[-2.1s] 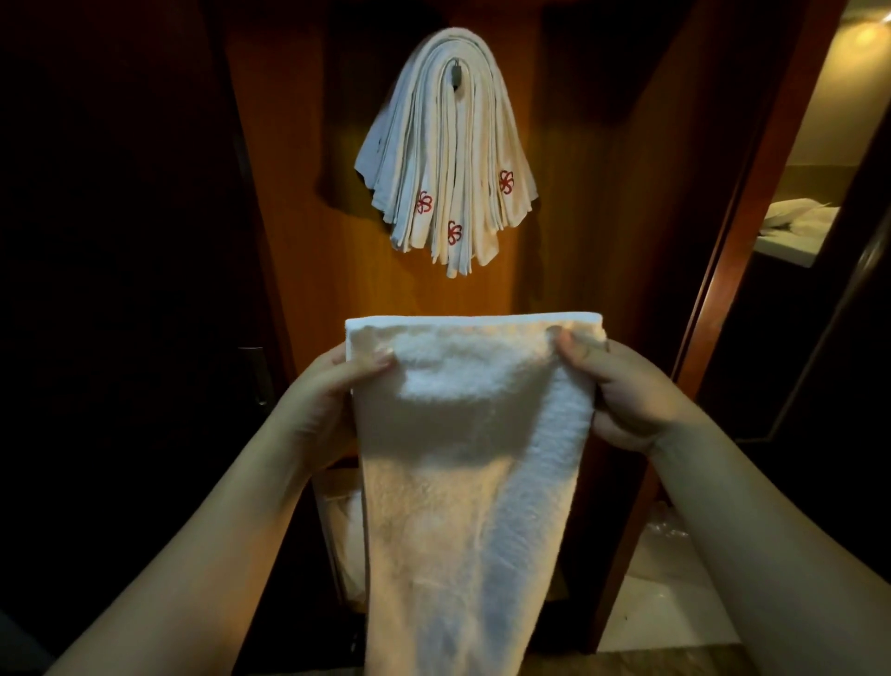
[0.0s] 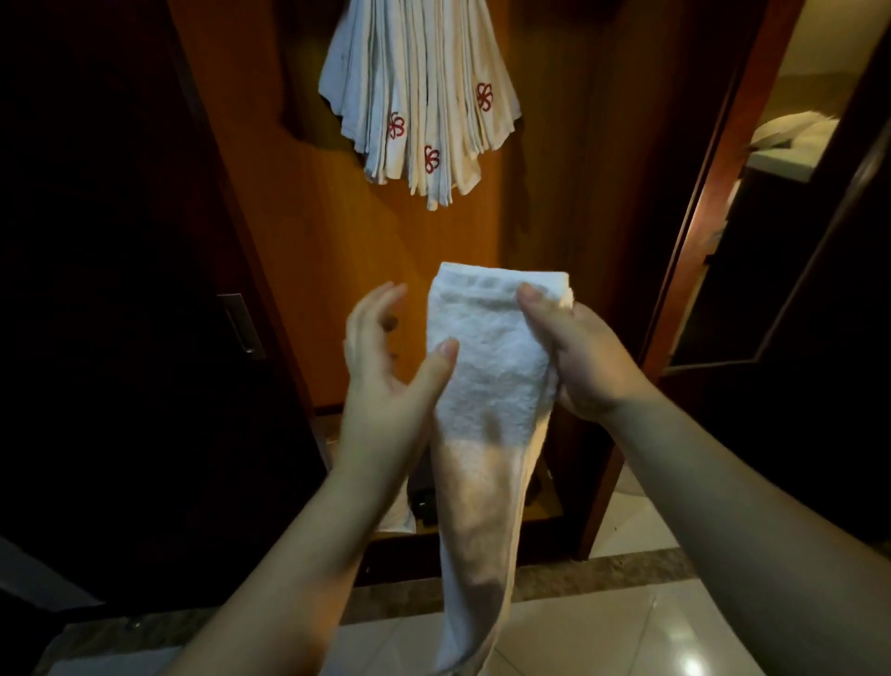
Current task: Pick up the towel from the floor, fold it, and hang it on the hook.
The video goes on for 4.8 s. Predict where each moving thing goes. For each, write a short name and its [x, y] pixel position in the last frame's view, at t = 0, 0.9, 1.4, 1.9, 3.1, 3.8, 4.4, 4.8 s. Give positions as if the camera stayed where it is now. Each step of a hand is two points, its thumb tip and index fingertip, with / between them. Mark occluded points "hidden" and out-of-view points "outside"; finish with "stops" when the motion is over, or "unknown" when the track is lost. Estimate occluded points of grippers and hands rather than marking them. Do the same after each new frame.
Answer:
white towel with red flower logo: [487, 446] [479, 425] [447, 398] [461, 390] [488, 430] [492, 321] [481, 285] [519, 275]
left hand: [462, 340]/[430, 284] [478, 243]/[471, 243] [450, 226]/[448, 210] [430, 189]/[427, 192] [446, 208]/[429, 220] [487, 337]/[465, 320] [408, 344]/[411, 340] [372, 365]/[371, 366]
right hand: [503, 288]/[475, 297] [489, 381]/[506, 352] [461, 358]/[487, 328] [502, 343]/[486, 359] [503, 457]/[472, 427] [505, 258]/[480, 278] [493, 218]/[506, 248] [582, 193]/[574, 209]

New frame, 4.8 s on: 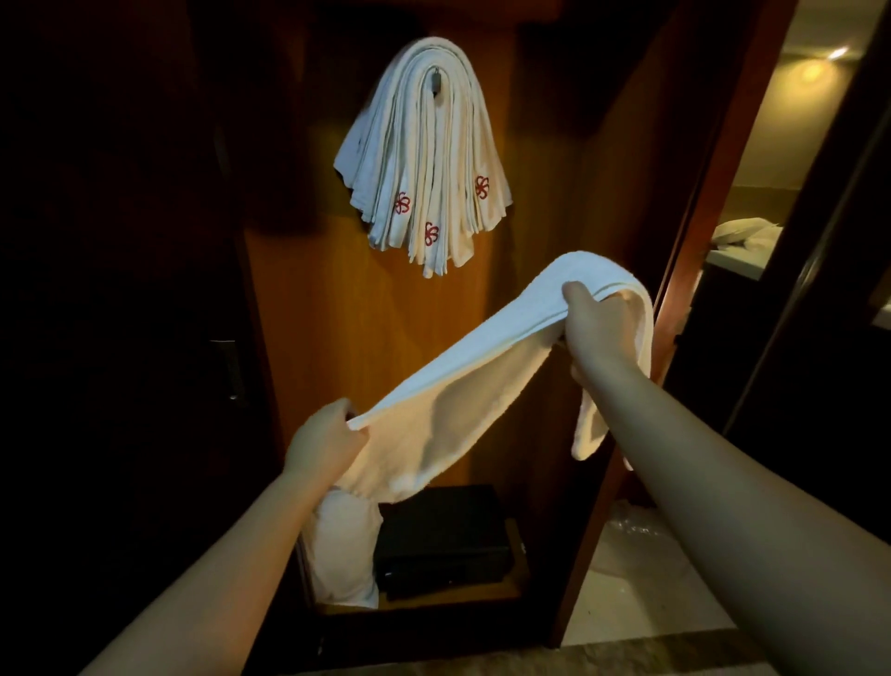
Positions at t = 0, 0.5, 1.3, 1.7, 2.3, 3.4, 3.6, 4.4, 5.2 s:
white towel with red flower logo: [508, 348] [490, 335] [503, 344] [499, 349] [485, 364] [471, 331] [464, 286] [419, 245] [432, 98]
left hand: [360, 423]/[360, 424] [342, 407]/[344, 382] [308, 395]/[314, 373] [299, 400]/[304, 384] [297, 429]/[299, 403] [359, 528]/[351, 502] [369, 440]/[377, 437] [301, 267]/[342, 272] [321, 41]/[353, 88]
right hand: [567, 284]/[559, 296] [611, 277]/[619, 275] [614, 305]/[618, 303] [614, 315]/[613, 308] [596, 326]/[594, 321] [525, 274]/[525, 285] [475, 247]/[471, 268] [487, 205]/[480, 224] [526, 66]/[522, 95]

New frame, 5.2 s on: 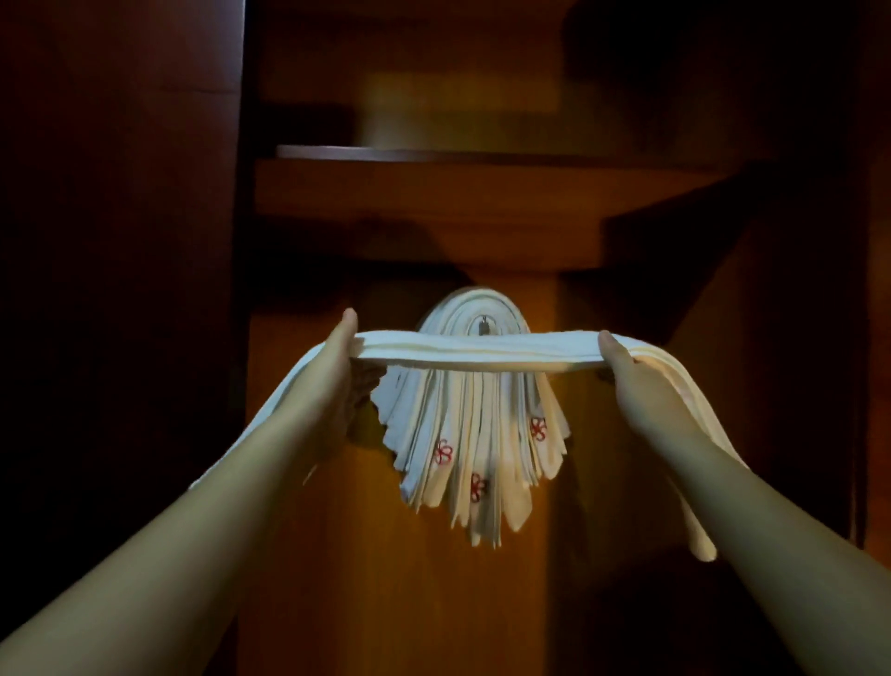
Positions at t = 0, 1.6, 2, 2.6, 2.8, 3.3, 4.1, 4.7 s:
white towel with red flower logo: [480, 350] [478, 294] [480, 293] stops
left hand: [360, 316]/[393, 353] [431, 364]/[459, 373] unknown
right hand: [596, 328]/[587, 348] [531, 344]/[511, 351] unknown

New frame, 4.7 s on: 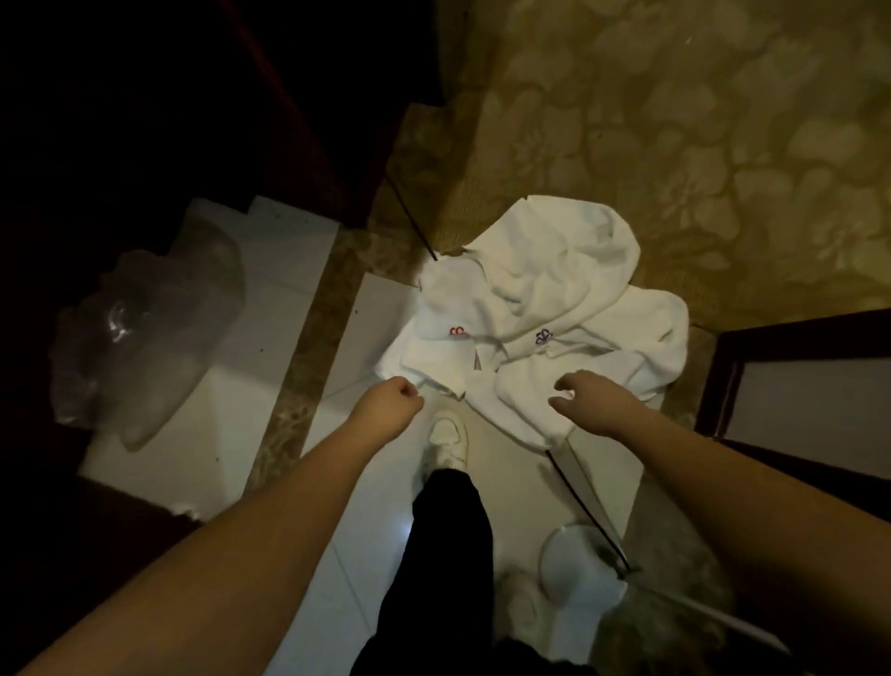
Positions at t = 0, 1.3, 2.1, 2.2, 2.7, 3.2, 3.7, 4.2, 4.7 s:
white towel with red flower logo and tag: [452, 318] [441, 304] hidden hidden hidden hidden hidden hidden hidden
left hand: [421, 399]/[414, 406] [432, 302]/[431, 306] unknown
right hand: [551, 401]/[559, 388] [461, 321]/[453, 285] unknown

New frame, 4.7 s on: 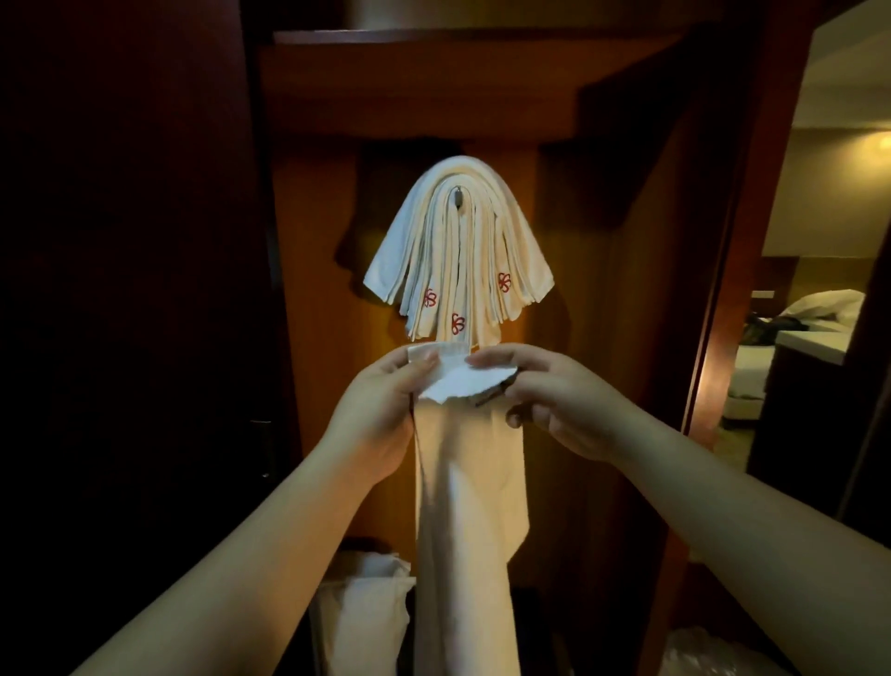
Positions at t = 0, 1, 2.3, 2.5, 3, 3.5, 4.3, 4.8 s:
white towel with red flower logo and tag: [468, 516] [464, 538] [509, 573] [504, 592] [475, 662] [490, 656] [508, 611] [521, 652]
left hand: [434, 350]/[450, 350] [448, 355]/[467, 354] [434, 401]/[446, 400] [427, 419]/[443, 421] [417, 496]/[436, 503] [462, 576]/[474, 560] [519, 563]/[528, 534] [481, 545]/[470, 519]
right hand: [493, 389]/[465, 363] [470, 383]/[479, 388] [616, 405]/[601, 397] [586, 423]/[577, 424] [541, 524]/[527, 539] [491, 562]/[472, 573] [529, 551]/[488, 545] [519, 517]/[497, 531]

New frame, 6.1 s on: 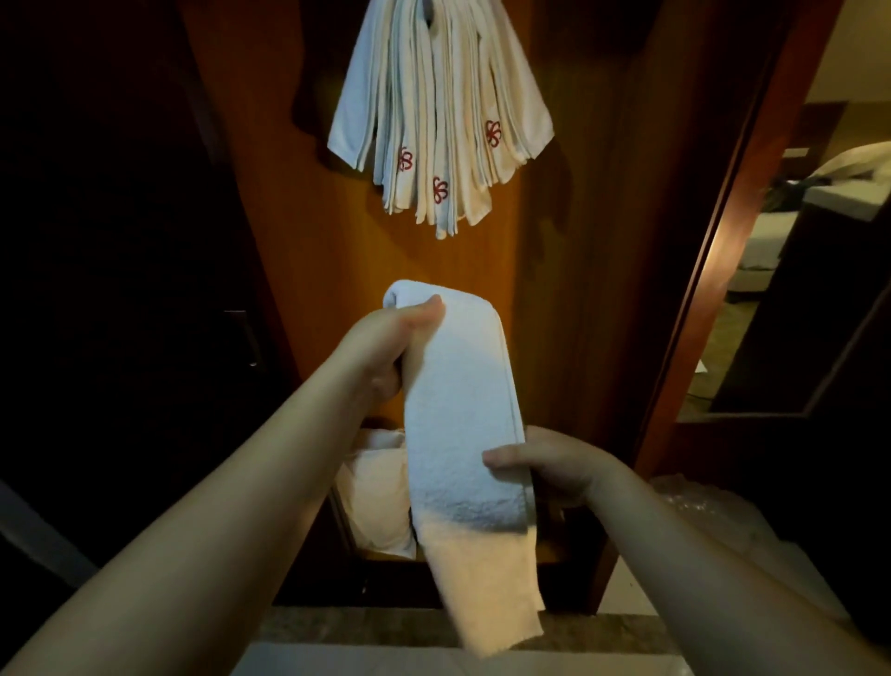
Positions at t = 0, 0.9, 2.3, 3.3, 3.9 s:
white towel with red flower logo and tag: [466, 446] [494, 367] [429, 149] [363, 18] outside
left hand: [448, 300]/[436, 316] [466, 421]/[474, 403] [360, 187]/[399, 176] [262, 32]/[293, 41] outside
right hand: [474, 464]/[454, 445] [521, 265]/[503, 264] [500, 81]/[496, 117] outside/[466, 20] outside

